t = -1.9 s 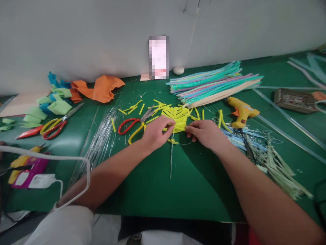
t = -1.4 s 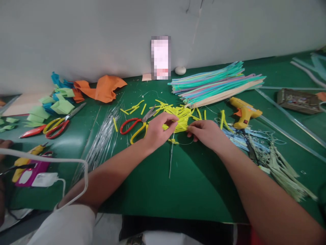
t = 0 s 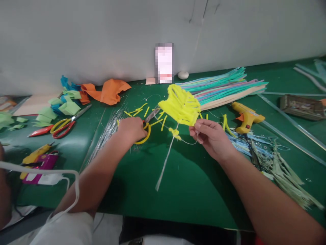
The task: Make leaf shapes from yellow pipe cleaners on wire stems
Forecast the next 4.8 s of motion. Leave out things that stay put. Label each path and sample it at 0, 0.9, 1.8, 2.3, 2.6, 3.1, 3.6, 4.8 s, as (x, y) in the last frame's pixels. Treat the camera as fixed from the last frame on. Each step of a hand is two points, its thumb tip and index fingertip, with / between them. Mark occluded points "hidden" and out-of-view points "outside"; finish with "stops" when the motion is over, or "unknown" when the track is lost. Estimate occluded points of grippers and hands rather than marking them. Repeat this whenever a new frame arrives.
yellow pipe cleaner leaf on wire stem: (180, 110) (205, 99) (207, 100) (204, 104) (202, 104) (203, 103) (198, 105) (195, 108)
scissors with one red and one yellow handle: (145, 122) (137, 108) (175, 133) (173, 135) stops
left hand: (144, 132)/(140, 130) (138, 119)/(138, 106) (169, 142)/(168, 130) (168, 141)/(167, 135) (166, 142)/(167, 138) (169, 142)/(166, 135) (169, 140)/(166, 133) (166, 141)/(166, 139)
right hand: (192, 125)/(195, 130) (202, 116)/(201, 121) (201, 116)/(198, 120) (199, 117)/(197, 121) (197, 118)/(196, 122) (198, 117)/(197, 122) (194, 119)/(192, 123) (192, 121)/(191, 125)

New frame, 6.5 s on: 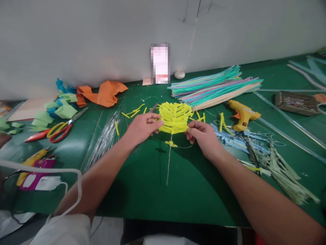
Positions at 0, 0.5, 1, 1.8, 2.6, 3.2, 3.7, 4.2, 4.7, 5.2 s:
yellow pipe cleaner leaf on wire stem: (174, 120) (175, 115) (194, 123) (171, 117) (174, 114) (174, 131) stops
left hand: (163, 122)/(161, 119) (165, 123)/(160, 129) (181, 132)/(187, 143) (161, 119)/(158, 117) (163, 120)/(162, 125) (164, 130)/(156, 135) (173, 94)/(176, 91) (172, 93)/(177, 93) (173, 95)/(177, 95) (172, 92)/(176, 91)
right hand: (187, 131)/(188, 131) (187, 124)/(190, 128) (188, 123)/(173, 126) (185, 122)/(186, 128) (188, 122)/(191, 127) (184, 129)/(184, 120) stops

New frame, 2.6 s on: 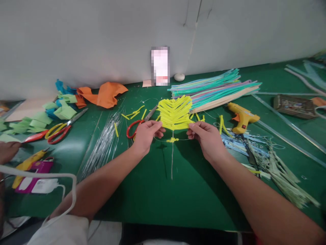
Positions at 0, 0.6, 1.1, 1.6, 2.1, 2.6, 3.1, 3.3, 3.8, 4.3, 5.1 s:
yellow pipe cleaner leaf on wire stem: (174, 116) (174, 133) stops
left hand: (163, 122)/(162, 127) (164, 132)/(156, 137) (173, 96)/(176, 93) (172, 94)/(177, 95) (173, 97)/(177, 97) (172, 94)/(176, 93) (173, 92)/(177, 93) (173, 93)/(176, 94) (173, 92)/(175, 93) (172, 95)/(174, 93) (174, 92)/(175, 92)
right hand: (189, 124)/(191, 130) (185, 131)/(184, 122) stops

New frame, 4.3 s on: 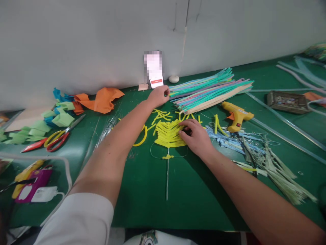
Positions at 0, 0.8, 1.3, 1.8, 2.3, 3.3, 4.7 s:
long yellow pipe cleaner: hidden hidden hidden (173, 92) (173, 94) (173, 91) (167, 97)
left hand: (167, 97)/(169, 95) (169, 95)/(170, 94) (170, 94)/(170, 93) (168, 92)/(169, 92) (168, 97)/(170, 96) (168, 92)/(170, 91) (160, 99)/(160, 100)
right hand: (181, 132)/(178, 126) (181, 132)/(179, 126) (181, 131)/(179, 126) (181, 132)/(179, 126) (181, 131)/(178, 126) (181, 130)/(179, 124) (178, 95)/(178, 96)

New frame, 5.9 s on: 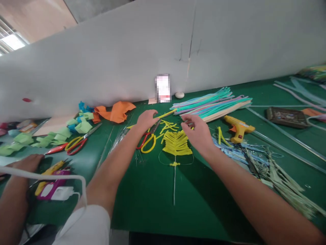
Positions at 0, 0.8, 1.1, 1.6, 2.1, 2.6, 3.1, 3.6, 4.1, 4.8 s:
long yellow pipe cleaner: (161, 116) (149, 100) (148, 100) (140, 124) (138, 111) (149, 117) (155, 137) (127, 138) (141, 156) (151, 157)
long yellow pipe cleaner: (161, 117) (149, 102) (148, 101) (140, 126) (137, 112) (148, 118) (148, 138) (144, 138) stops
pink pipe cleaner: hidden (163, 115) (156, 121) (149, 146) (163, 105) (159, 114) (154, 116) stops
left hand: (158, 118)/(158, 114) (149, 101)/(151, 99) (149, 103)/(152, 100) (161, 126)/(156, 125) (158, 113)/(157, 107) (156, 112)/(157, 110) (179, 134)/(172, 140) (157, 146)/(155, 151) (163, 153)/(162, 156) (166, 155)/(167, 157)
right hand: (183, 123)/(181, 117) (186, 139)/(183, 135) (186, 139)/(182, 136) (187, 139)/(185, 135) (186, 139)/(184, 134) (186, 138)/(185, 133) (188, 134)/(186, 129) (185, 145)/(192, 146) (187, 147)/(189, 149) (184, 157)/(183, 158)

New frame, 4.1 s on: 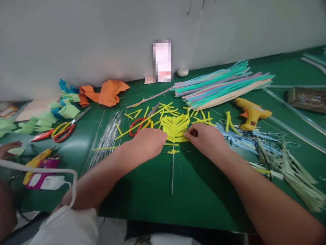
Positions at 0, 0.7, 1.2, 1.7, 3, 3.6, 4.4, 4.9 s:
yellow pipe cleaner leaf on wire stem: (175, 130) (175, 127) (175, 126) (176, 127) (172, 124) (173, 122) (174, 121) (177, 121)
long yellow pipe cleaner: (135, 146) (147, 146) (166, 143) (171, 143) (177, 136) (181, 133) stops
left hand: (160, 141)/(159, 145) (164, 144)/(165, 145) (159, 141)/(159, 143) (160, 142)/(160, 144) (161, 141)/(162, 143) (163, 136)/(165, 137) (160, 128)/(158, 128) (168, 129)/(166, 131)
right hand: (188, 134)/(191, 137) (184, 146)/(183, 146) (186, 145)/(186, 144) (189, 140)/(188, 139) (193, 124)/(196, 124) (187, 131)/(190, 132) (190, 129)/(189, 129) (189, 129)/(188, 127)

